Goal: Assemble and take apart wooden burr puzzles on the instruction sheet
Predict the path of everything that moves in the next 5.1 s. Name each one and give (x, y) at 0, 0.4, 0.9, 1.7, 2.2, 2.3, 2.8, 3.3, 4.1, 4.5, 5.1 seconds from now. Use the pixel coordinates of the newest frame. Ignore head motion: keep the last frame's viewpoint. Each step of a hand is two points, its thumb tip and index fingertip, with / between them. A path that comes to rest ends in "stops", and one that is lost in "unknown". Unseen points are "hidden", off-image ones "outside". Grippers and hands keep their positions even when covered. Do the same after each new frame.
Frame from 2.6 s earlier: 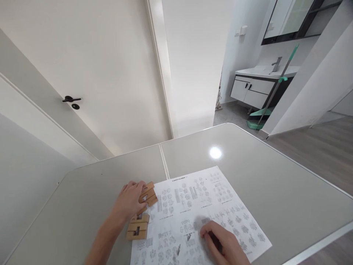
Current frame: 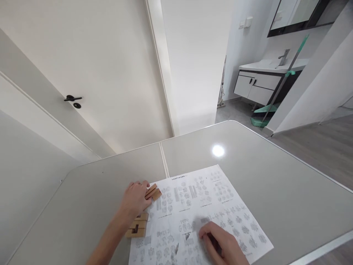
dark wooden puzzle piece with slot: (151, 192) (153, 188) (152, 192) (155, 192) (187, 189) (188, 186) (190, 185) (189, 182) (191, 187) stops
dark notched wooden puzzle piece: (151, 188) (153, 184) (151, 187) (153, 188) (191, 189) (192, 185) (193, 184) (199, 187) (203, 181) (203, 187) (194, 192)
dark notched wooden puzzle piece: (155, 196) (154, 196) (155, 196) (159, 194) (185, 187) (186, 185) (183, 183) (173, 183) (175, 185) (185, 191) (185, 191)
left hand: (146, 198)/(149, 192) (153, 188)/(152, 187) (149, 198)/(149, 193) (150, 198)/(151, 192) (191, 187)/(187, 178) (190, 183)/(187, 177) (183, 178)/(187, 175) (174, 176)/(178, 175) (177, 180)/(182, 183) (188, 188)/(191, 187) (187, 187)/(184, 191)
right hand: (205, 234)/(202, 242) (205, 233)/(201, 241) (205, 233)/(201, 241) (203, 234)/(201, 239) (187, 178)/(184, 180) (189, 176)/(186, 180) (187, 181)/(187, 183) (190, 179)/(191, 183) (195, 178)/(197, 181) (200, 168)/(191, 174) (194, 175)/(185, 174)

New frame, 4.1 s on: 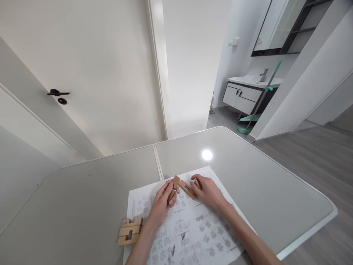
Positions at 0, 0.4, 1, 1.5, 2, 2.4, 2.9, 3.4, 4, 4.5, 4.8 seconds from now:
dark wooden puzzle piece with slot: (188, 190) (189, 190) (189, 190) (189, 190) (189, 190) (189, 190) (189, 190) (189, 190) (191, 189) (179, 181) (171, 179)
dark notched wooden puzzle piece: (198, 184) (199, 190) (191, 194) (194, 191) (193, 187) (186, 181) (195, 176) (195, 176) (195, 176) (196, 177) (182, 179)
dark notched wooden puzzle piece: (174, 187) (183, 193) (183, 194) (183, 193) (180, 186) (175, 181) (175, 186) (174, 185) (173, 195) stops
left hand: (174, 182)/(178, 186) (185, 191)/(187, 190) (183, 190)/(180, 194) (184, 190)/(181, 193) (174, 184)/(179, 180) (175, 185)/(177, 177) (175, 188)/(177, 183) (169, 189)/(172, 183) (190, 191)/(188, 188) (177, 183)/(180, 185) (172, 184)/(173, 180)
right hand: (191, 181)/(192, 184) (196, 171)/(187, 177) (191, 178)/(181, 177) (194, 175)/(184, 177) (195, 173)/(188, 175) (194, 174)/(190, 172) (201, 169)/(199, 174) (200, 169)/(198, 174) (201, 168)/(199, 173) (203, 169)/(204, 179) (192, 177)/(192, 183)

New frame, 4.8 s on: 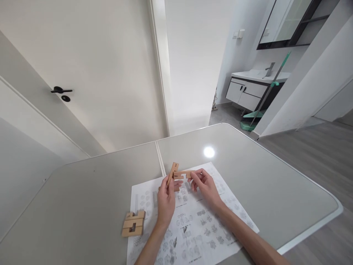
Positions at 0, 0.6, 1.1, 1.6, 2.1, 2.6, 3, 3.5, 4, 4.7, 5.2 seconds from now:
dark wooden puzzle piece with slot: (172, 174) (172, 176) (170, 175) (170, 176) (168, 174) (175, 178) (181, 181) (180, 180) (182, 183) (178, 192) (162, 191)
dark notched wooden puzzle piece: (183, 174) (182, 174) (181, 176) (182, 174) (178, 179) (180, 178) (178, 175) (177, 176) (180, 175) (189, 194) (158, 187)
left hand: (173, 180)/(174, 175) (173, 184)/(169, 171) (170, 182)/(168, 170) (171, 183)/(171, 175) (166, 180)/(166, 173) (175, 184)/(177, 174) (177, 188)/(179, 178) (175, 187)/(179, 180) (179, 191)/(173, 179) (180, 187)/(185, 191) (159, 187)/(165, 190)
right hand: (192, 172)/(193, 178) (192, 174)/(194, 182) (190, 178)/(193, 185) (189, 178)/(193, 186) (185, 182)/(191, 189) (185, 182)/(190, 190) (185, 183)/(187, 189) (185, 184)/(186, 190) (187, 182)/(189, 188) (185, 190)/(189, 199) (182, 184)/(183, 194)

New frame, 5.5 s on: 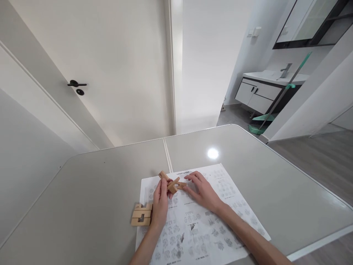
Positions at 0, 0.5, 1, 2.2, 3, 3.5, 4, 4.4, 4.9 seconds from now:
dark wooden puzzle piece with slot: (173, 184) (174, 186) (173, 188) (178, 191) (180, 192) (185, 188) (204, 168) (216, 172) (208, 167)
dark notched wooden puzzle piece: (167, 181) (171, 183) (172, 183) (178, 194) (180, 194) (184, 185) (204, 168) (217, 172) (208, 167)
dark notched wooden puzzle piece: (180, 185) (180, 181) (183, 184) (179, 197) (179, 194) (183, 185) (205, 169) (217, 172) (209, 168)
left hand: (165, 179)/(172, 182) (168, 180)/(175, 183) (169, 180)/(169, 173) (174, 183)/(180, 190) (176, 183)/(183, 179) (171, 182)/(177, 174) (173, 182)/(179, 179) (180, 186)/(186, 187) (176, 225)/(182, 221)
right hand: (187, 187)/(185, 180) (186, 182)/(185, 182) (191, 178)/(187, 181) (185, 190)/(184, 190) (186, 187)/(185, 188) (190, 182)/(189, 183) (213, 170)/(213, 172) (225, 173)/(227, 175) (231, 181)/(236, 183)

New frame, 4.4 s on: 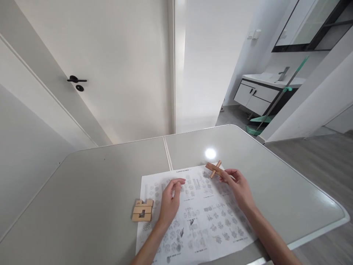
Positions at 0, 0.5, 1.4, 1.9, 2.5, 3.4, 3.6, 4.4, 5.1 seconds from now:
dark wooden puzzle piece with slot: (216, 169) (207, 165) stops
dark notched wooden puzzle piece: (216, 169) (207, 166) stops
dark notched wooden puzzle piece: (216, 169) (208, 166) stops
light notched wooden puzzle block: (144, 203) (144, 203) (170, 185) (175, 181) (171, 177) (175, 176) (178, 179) (189, 173) (184, 189)
light notched wooden puzzle block: (142, 210) (142, 210) (172, 192) (178, 187) (183, 186) (181, 184) (180, 183) (176, 181) (180, 190)
light notched wooden puzzle block: (141, 218) (141, 218) (173, 197) (181, 189) (184, 193) stops
left hand: (180, 183)/(185, 184) (176, 220)/(181, 216) (177, 199)/(169, 188) (175, 182)/(176, 182) (171, 179)/(168, 173) (174, 183)/(173, 175) (178, 186)/(177, 178) (173, 181)/(176, 181) (179, 185)/(183, 182)
right hand: (223, 171)/(225, 173) (229, 178)/(233, 180) (182, 192)/(178, 185) (180, 180)/(179, 185) (182, 185)/(182, 181) (187, 186)/(182, 181) (186, 185)/(181, 180) (194, 168)/(190, 165) (183, 187)/(181, 184)

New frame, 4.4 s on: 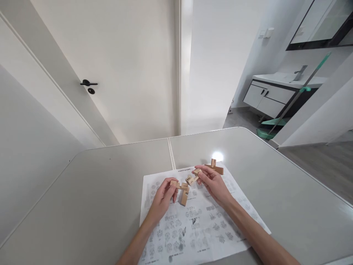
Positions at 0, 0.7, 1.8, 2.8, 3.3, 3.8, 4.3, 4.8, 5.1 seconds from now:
light notched wooden puzzle block: (193, 177) (187, 193) (184, 196) (179, 189) (180, 190) (172, 183) (171, 182) (172, 183) (173, 184)
light notched wooden puzzle block: (179, 185) (183, 194) (182, 201) (182, 194) (182, 196) (175, 187) (174, 185) (174, 187) (176, 188)
light notched wooden puzzle block: (185, 197) (185, 197) (185, 197) (185, 197) (185, 197) (186, 200) (188, 183) (183, 186) (180, 187)
left hand: (175, 184)/(179, 185) (182, 189)/(187, 186) (186, 196)/(186, 190) (191, 204)/(184, 184) (191, 206)/(184, 184) (182, 192)/(175, 178) (181, 190)/(173, 177) (183, 192)/(174, 177) (185, 194)/(175, 178)
right hand: (199, 172)/(195, 169) (186, 191)/(185, 188) (186, 193)/(188, 191) (187, 186)/(187, 186) (186, 188)/(187, 188) (190, 213)/(184, 191) (192, 183)/(185, 176) (191, 183)/(187, 180) (190, 186)/(186, 184)

